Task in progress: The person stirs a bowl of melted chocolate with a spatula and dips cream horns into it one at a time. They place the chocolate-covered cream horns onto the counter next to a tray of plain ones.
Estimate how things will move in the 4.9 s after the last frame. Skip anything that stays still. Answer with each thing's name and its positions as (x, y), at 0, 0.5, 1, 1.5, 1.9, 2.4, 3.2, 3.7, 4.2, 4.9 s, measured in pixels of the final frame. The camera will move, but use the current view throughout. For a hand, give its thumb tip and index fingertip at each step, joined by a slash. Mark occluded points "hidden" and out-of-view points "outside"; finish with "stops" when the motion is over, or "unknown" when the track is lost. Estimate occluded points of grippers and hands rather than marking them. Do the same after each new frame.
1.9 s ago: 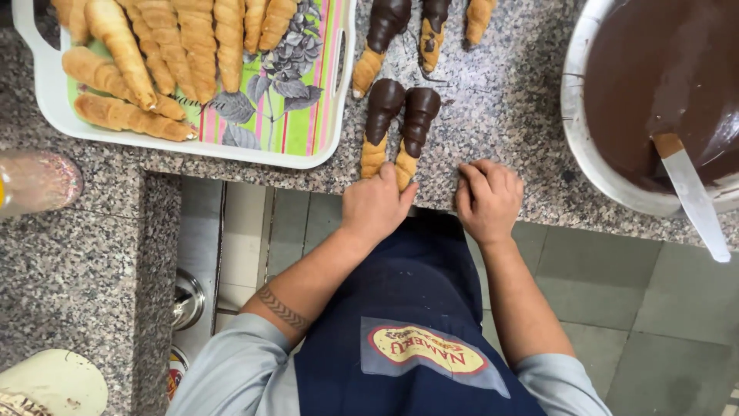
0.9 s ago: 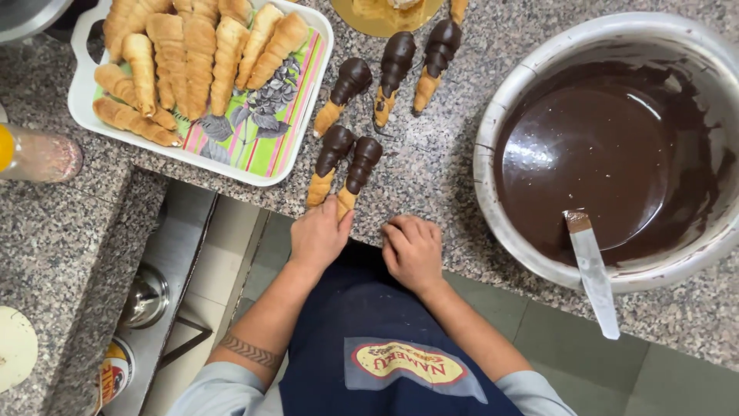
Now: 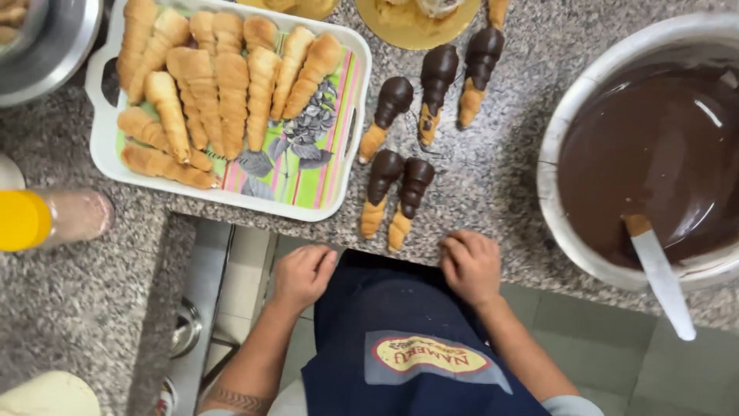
chocolate-dipped cream horn: (409, 202) (409, 202) (409, 202) (409, 202) (409, 202) (412, 211) (417, 210) (449, 203) (477, 197) (487, 191)
left hand: (332, 249)/(327, 247) (326, 246)/(323, 245) (348, 242)/(343, 239) (347, 240)/(342, 239) (343, 244)/(337, 242) (342, 245)/(336, 243) (340, 245)/(337, 243) (339, 245)/(336, 243) (335, 244)/(334, 244) (288, 232)/(292, 231)
right hand: (446, 252)/(444, 241) (443, 231)/(445, 224) (430, 179)/(432, 163) (476, 166)/(460, 155) (461, 214)/(475, 196) (390, 243)/(424, 251) (402, 237)/(423, 249) (448, 227)/(446, 235) (483, 233)/(482, 234) (491, 221)/(512, 205)

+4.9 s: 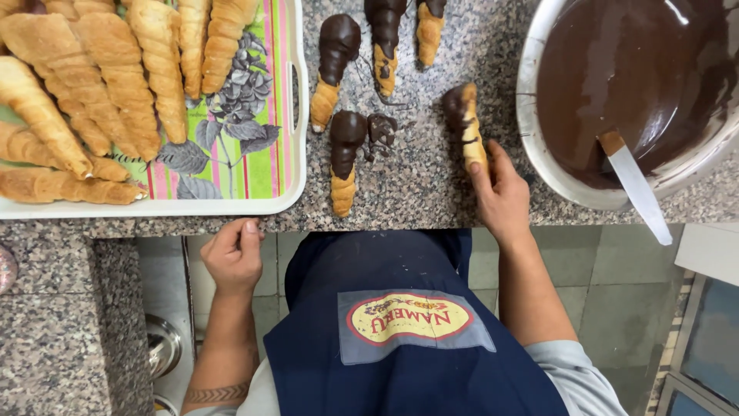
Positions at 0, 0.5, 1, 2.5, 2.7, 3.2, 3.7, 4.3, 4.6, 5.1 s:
chocolate-dipped cream horn: (468, 133) (482, 140) (630, 126) (633, 103) (607, 108) (603, 107) (624, 111) (599, 111) (613, 110) (729, 124)
left hand: (249, 220)/(253, 217) (289, 239)/(283, 255) (289, 234)/(288, 244) (285, 220)/(286, 232) stops
right hand: (473, 165)/(492, 142) (485, 173)/(477, 157) (655, 172)/(617, 155) (652, 131)/(656, 111) (613, 159)/(621, 117) (596, 161)/(612, 122) (655, 149)/(626, 128) (587, 159)/(605, 127) (642, 146)/(619, 130) (721, 200)/(701, 171)

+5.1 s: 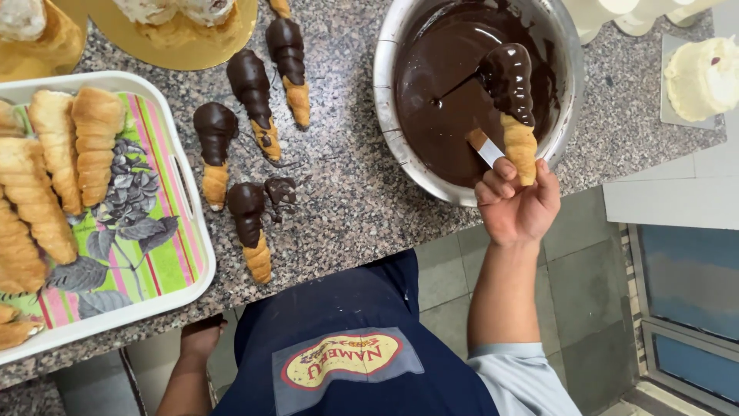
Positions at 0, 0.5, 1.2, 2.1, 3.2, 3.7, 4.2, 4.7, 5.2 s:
chocolate-dipped cream horn: (515, 112) (531, 117) (488, 128) (486, 120) (496, 128) (496, 124) (493, 132) (491, 133) (497, 135)
left hand: (226, 312)/(229, 321) (224, 309)/(213, 296) (218, 297)/(218, 283) (211, 292)/(199, 277) (230, 289)/(226, 279) (231, 294)/(227, 276) (236, 296)/(230, 278) unknown
right hand: (544, 166)/(521, 149) (562, 169)/(538, 156) (508, 164)/(489, 149) (502, 165)/(486, 153) (517, 168)/(496, 156) (518, 165)/(496, 151) (518, 173)/(491, 154) (519, 175)/(498, 166) (524, 180)/(505, 170)

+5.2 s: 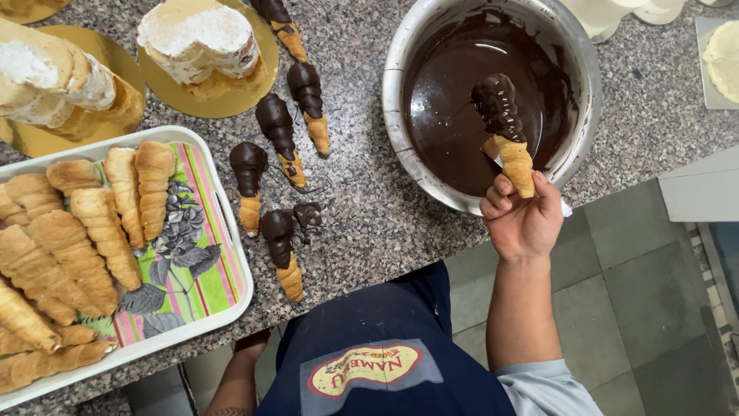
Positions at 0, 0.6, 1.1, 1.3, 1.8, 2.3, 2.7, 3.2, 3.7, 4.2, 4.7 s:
chocolate-dipped cream horn: (507, 134) (507, 132) (503, 137) (510, 134) (533, 134) (533, 132) (531, 133) (534, 132) (534, 130) (545, 135) (507, 142)
right hand: (541, 175)/(518, 167) (541, 173)/(518, 157) (526, 177)/(506, 162) (535, 180)/(515, 160) (549, 187)/(531, 161) (554, 185)/(534, 159) (565, 183)/(539, 167) (571, 182)/(543, 169) (573, 180)/(547, 169) (579, 189)/(548, 174) (536, 178)/(514, 166)

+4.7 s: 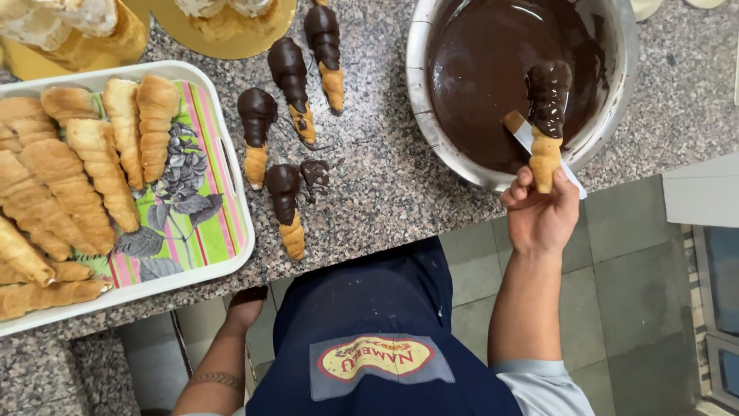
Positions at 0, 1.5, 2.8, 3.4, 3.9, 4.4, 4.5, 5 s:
chocolate-dipped cream horn: (546, 125) (338, 211) (308, 224) stops
long metal spatula: (528, 139) (528, 139) (551, 164) (537, 123) (565, 99) (544, 135) (571, 141) (581, 102)
left hand: (271, 281)/(270, 291) (227, 350)/(234, 352) (365, 293)/(359, 294) (417, 191)/(407, 179) (426, 183)/(392, 155) (421, 181)/(387, 150) stops
right hand: (564, 171)/(543, 155) (380, 225)/(364, 233) (548, 217)/(561, 187) (576, 143)/(572, 135) (580, 98)/(570, 97) (560, 136)/(553, 127) (596, 136)/(586, 129) (594, 114)/(591, 101)

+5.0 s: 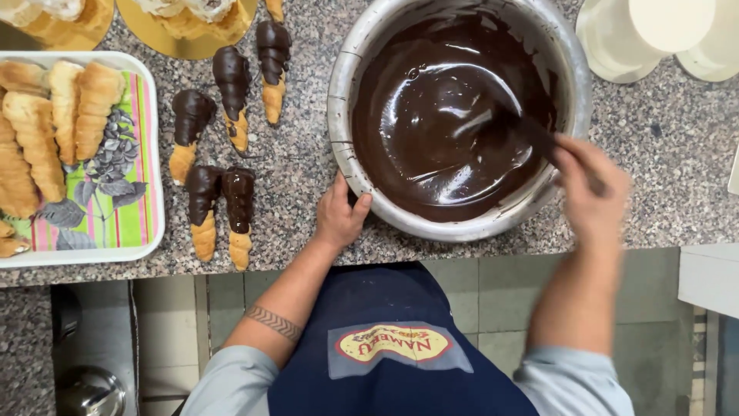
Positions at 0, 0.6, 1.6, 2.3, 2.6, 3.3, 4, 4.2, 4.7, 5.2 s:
long metal spatula: (538, 139) (491, 178) (467, 182) (438, 166) (503, 98) (510, 168) (431, 105) (433, 146) (443, 107) (543, 136)
left hand: (369, 195)/(349, 160) (369, 195)/(347, 160) (365, 193)/(345, 159) (368, 189)/(351, 155) (368, 190)/(351, 156) (371, 191)/(355, 157) (375, 188)/(360, 155) (376, 190)/(360, 152) (377, 187)/(358, 148) (364, 190)/(350, 162)
right hand: (559, 155)/(559, 139) (520, 189)/(516, 167) (490, 199)/(485, 178) (461, 188)/(451, 163) (508, 128)/(516, 101) (560, 188)/(552, 165) (462, 143)/(458, 122) (477, 178)/(471, 156) (473, 151)/(470, 129) (585, 169)/(581, 151)

